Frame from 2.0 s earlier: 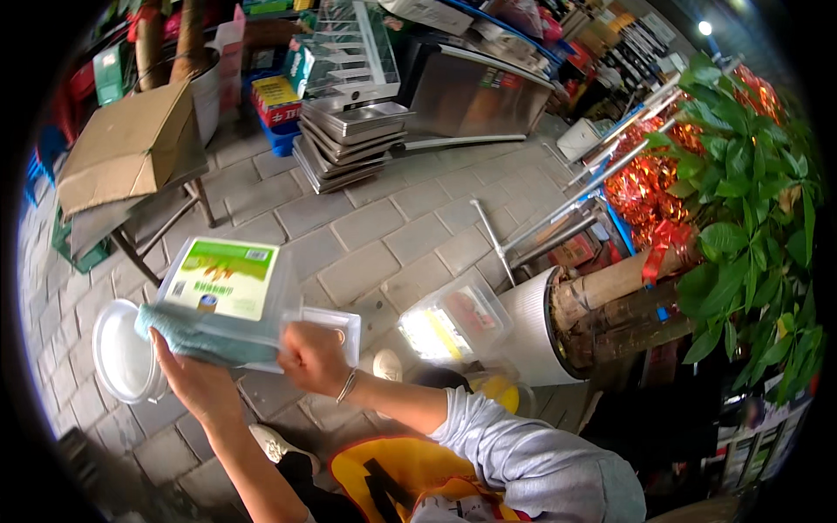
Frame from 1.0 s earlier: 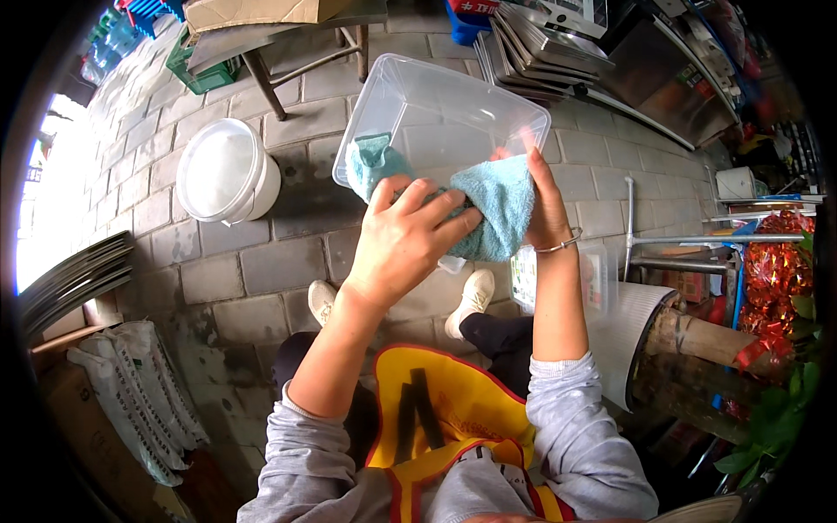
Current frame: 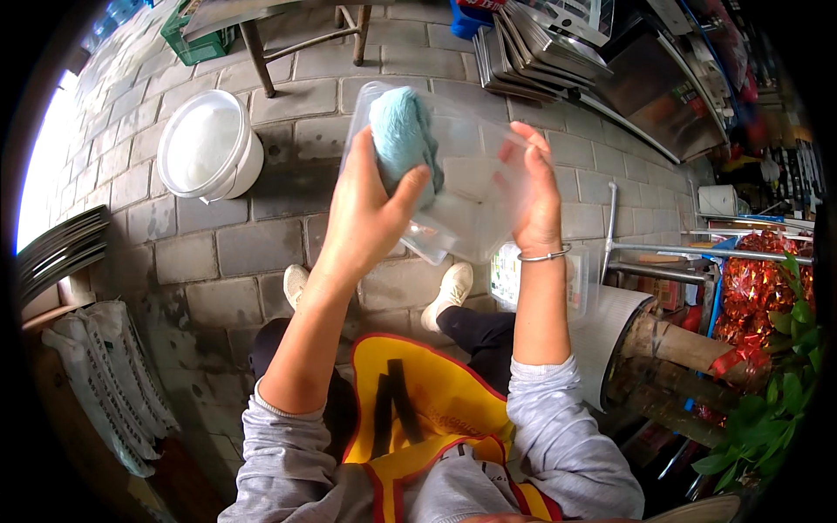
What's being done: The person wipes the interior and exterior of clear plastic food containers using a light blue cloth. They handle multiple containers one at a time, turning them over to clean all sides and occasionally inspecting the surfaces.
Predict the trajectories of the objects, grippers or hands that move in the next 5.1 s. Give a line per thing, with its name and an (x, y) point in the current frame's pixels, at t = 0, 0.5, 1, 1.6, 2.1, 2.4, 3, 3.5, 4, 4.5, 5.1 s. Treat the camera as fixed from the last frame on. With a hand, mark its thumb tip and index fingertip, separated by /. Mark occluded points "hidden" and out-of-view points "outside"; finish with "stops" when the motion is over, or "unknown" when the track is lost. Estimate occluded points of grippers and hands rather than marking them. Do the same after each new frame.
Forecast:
clear plastic container with green label: (445, 170) (346, 144) (385, 175) (430, 174) (431, 170) (432, 181) (441, 180) (424, 172) (397, 170) (415, 162) (415, 140)
light blue cloth: (403, 141) (358, 132) (323, 205) (384, 173) (410, 194) (404, 190) (419, 209) (425, 145) (401, 188) (432, 165) (400, 143)
left hand: (423, 170)/(388, 134) (391, 175)/(377, 139) (402, 214)/(405, 184) (433, 201)/(430, 194) (446, 209)/(442, 208) (443, 200)/(443, 168) (512, 238)/(517, 214) (422, 115)/(434, 103) (469, 186)/(463, 138) (406, 129)/(429, 127) (363, 109)/(384, 105)
right hand: (530, 148)/(516, 127) (397, 216)/(432, 136) (383, 226)/(422, 151) (550, 192)/(533, 136) (536, 194)/(531, 133) (539, 193)/(528, 135) (597, 192)/(550, 132) (579, 178)/(534, 127) (548, 155)/(487, 130) (543, 162)/(512, 138) (436, 191)/(472, 146)

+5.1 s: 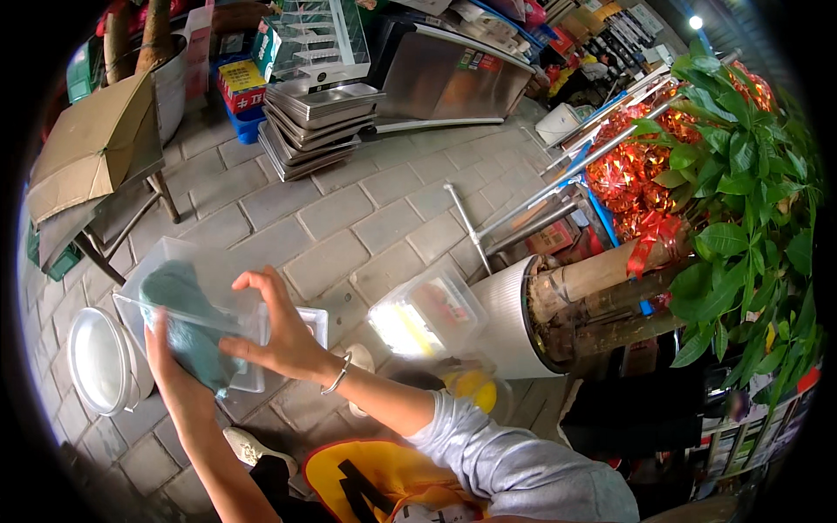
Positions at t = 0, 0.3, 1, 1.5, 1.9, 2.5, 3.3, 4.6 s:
clear plastic container with green label: (192, 314) (175, 268) (236, 305) (253, 282) (262, 222) (247, 245) (230, 281) (188, 290)
light blue cloth: (187, 320) (180, 304) (222, 336) (237, 337) (249, 433) (287, 377) (223, 339) (191, 354)
left hand: (145, 317)/(165, 294) (202, 330)/(176, 297) (286, 355)/(273, 328) (295, 381)/(289, 363) (267, 366)/(260, 359) (288, 336)/(297, 338) (205, 337)/(195, 273) (128, 324)/(174, 290)
right hand: (226, 346)/(237, 286) (239, 314)/(248, 279) (267, 274)/(288, 217) (288, 261)/(309, 213) (330, 241)/(347, 190) (294, 281)/(336, 201) (288, 293)/(295, 215) (234, 364)/(236, 277)

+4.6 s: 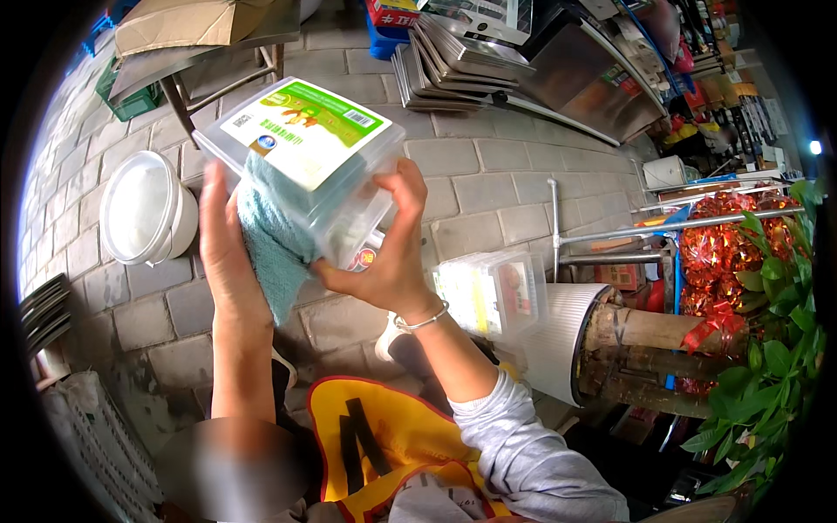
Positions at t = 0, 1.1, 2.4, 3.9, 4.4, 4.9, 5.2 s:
clear plastic container with green label: (307, 163) (314, 286) (334, 273) (354, 208) (409, 186) (392, 194) (401, 188)
light blue cloth: (277, 235) (243, 204) (251, 232) (284, 201) (237, 211) (298, 182) (262, 205)
left hand: (210, 173)/(285, 157) (239, 231)/(241, 182) (268, 212)/(246, 179) (321, 223)/(312, 177) (232, 200)/(207, 172) (295, 188)/(272, 159) (227, 185)/(258, 146)
right hand: (319, 264)/(377, 172) (364, 241)/(385, 246) (430, 216)/(436, 256) (406, 209)/(368, 216) (475, 192)/(433, 188) (457, 189)/(409, 185) (476, 186)/(432, 172)

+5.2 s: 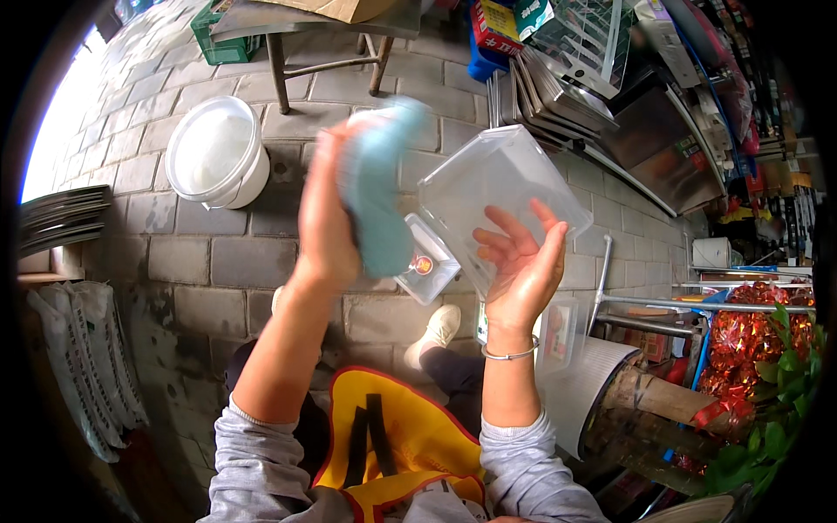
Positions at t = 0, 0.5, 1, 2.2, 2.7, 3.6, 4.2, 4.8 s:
clear plastic container with green label: (504, 209) (506, 207) (524, 201) (515, 200) (477, 204) (448, 193) (427, 227) (423, 214)
light blue cloth: (382, 183) (418, 190) (395, 175) (399, 215) (414, 148) (416, 157) (399, 198) (393, 205)
left hand: (356, 152)/(389, 128) (424, 217)/(406, 164) (414, 205)/(381, 153) (383, 184)/(390, 167) (431, 214)/(440, 167) (444, 237)/(472, 198) (451, 235)/(455, 204) (445, 219)/(412, 193)
right hand: (571, 226)/(532, 203) (565, 229)/(527, 203) (590, 234)/(552, 203) (585, 232)/(551, 200) (516, 235)/(479, 215) (474, 243)/(457, 220) (499, 231)/(448, 217) (472, 239)/(435, 229)

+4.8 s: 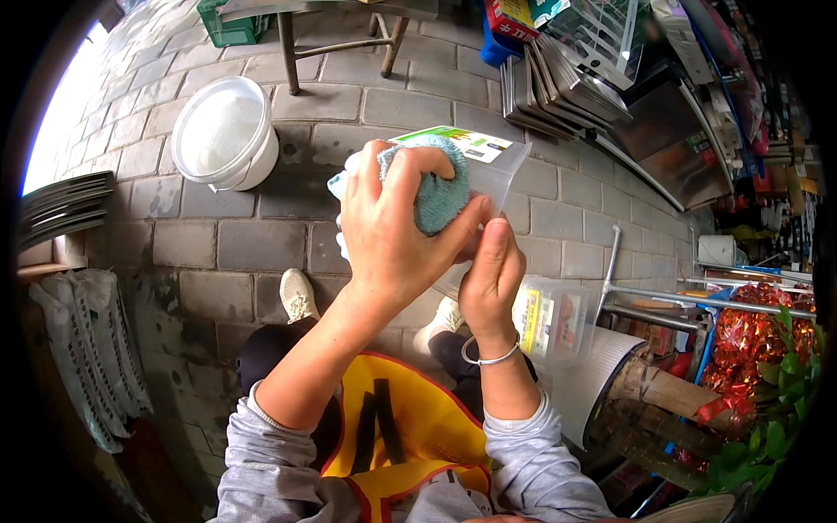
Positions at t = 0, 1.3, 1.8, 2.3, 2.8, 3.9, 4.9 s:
clear plastic container with green label: (451, 196) (470, 204) (482, 193) (477, 191) (487, 185) (451, 243) (427, 217)
light blue cloth: (421, 186) (397, 201) (362, 157) (408, 190) (364, 230) (366, 223) (332, 213)
left hand: (473, 202)/(443, 174) (449, 213)/(461, 189) (373, 121)/(364, 101) (483, 228)/(494, 206) (366, 156)/(373, 145) (484, 248)/(496, 224) (421, 212)/(416, 195)
right hand: (502, 223)/(461, 213) (508, 214)/(474, 216) (578, 214)/(521, 198) (552, 200)/(507, 188) (555, 196)/(548, 182) (543, 222)/(533, 256) (494, 212)/(494, 204)

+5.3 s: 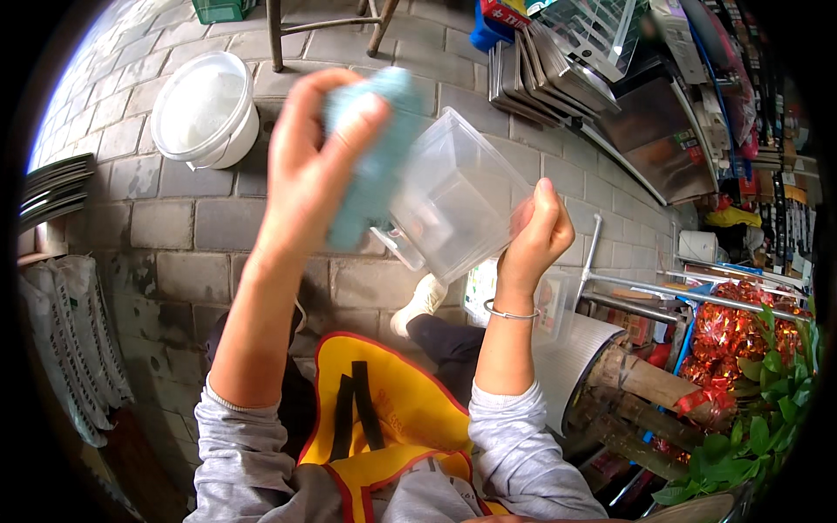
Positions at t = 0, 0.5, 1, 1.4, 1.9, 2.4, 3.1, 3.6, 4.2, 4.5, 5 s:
clear plastic container with green label: (455, 194) (440, 190) (451, 191) (481, 197) (448, 195) (458, 210) (418, 216) (449, 211) (425, 212) (443, 227) (447, 249)
light blue cloth: (373, 150) (408, 194) (406, 213) (369, 191) (354, 196) (388, 172) (389, 207) (369, 166) (404, 193) (371, 163) (379, 218)
left hand: (390, 127)/(386, 104) (486, 250)/(482, 212) (473, 277)/(483, 249) (374, 201)/(369, 184) (437, 219)/(470, 194) (391, 149)/(401, 128) (401, 180)/(405, 165) (380, 133)/(369, 103) (459, 256)/(494, 228) (388, 150)/(382, 103) (380, 199)/(392, 162)
right hand: (541, 183)/(524, 219) (543, 193)/(525, 233) (545, 190)/(529, 233) (572, 193)/(559, 238) (554, 192)/(529, 236) (569, 199)/(548, 246) (491, 186)/(492, 189) (553, 179)/(533, 222) (538, 182)/(518, 224) (541, 176)/(534, 222) (545, 197)/(541, 239)

